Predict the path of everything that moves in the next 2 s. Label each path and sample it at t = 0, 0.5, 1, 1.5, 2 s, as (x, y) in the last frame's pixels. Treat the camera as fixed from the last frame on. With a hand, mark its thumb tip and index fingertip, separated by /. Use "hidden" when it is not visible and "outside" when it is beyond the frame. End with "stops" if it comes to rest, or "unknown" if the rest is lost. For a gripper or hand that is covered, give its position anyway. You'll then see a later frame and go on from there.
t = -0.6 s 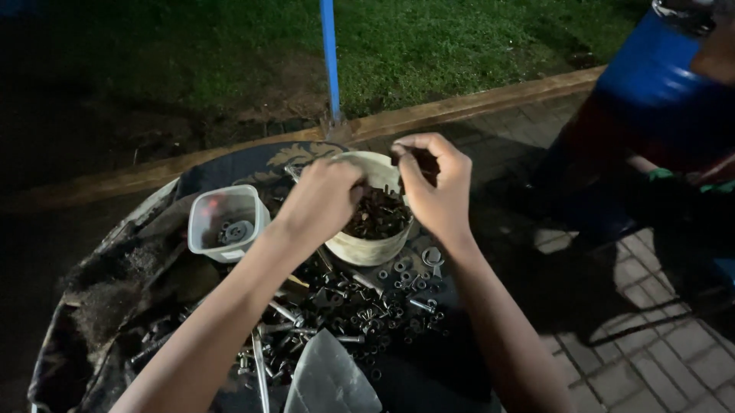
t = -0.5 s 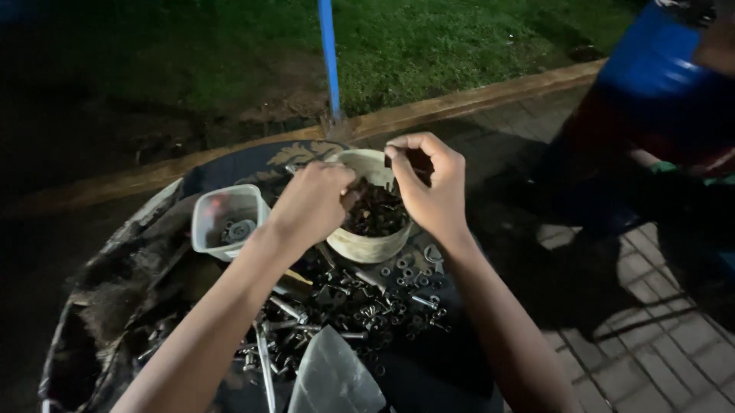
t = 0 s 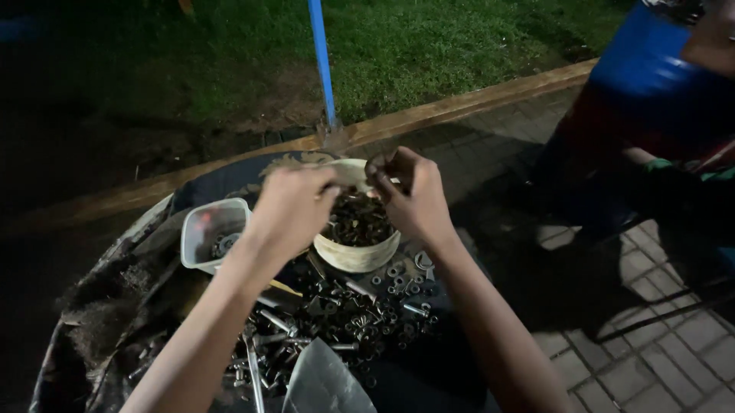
long dark bolt: hidden (286, 259) (263, 282) hidden hidden
small dark nut: (371, 176) (305, 240) (337, 201) (366, 167) (389, 162)
left hand: (329, 197)/(335, 203) (269, 281)/(266, 273) (245, 296)/(240, 298) (311, 241)/(317, 229) (359, 217)/(353, 201)
right hand: (372, 171)/(372, 176) (309, 233)/(306, 234) (285, 260)/(283, 253) (369, 154)/(369, 158) (394, 148)/(392, 149)

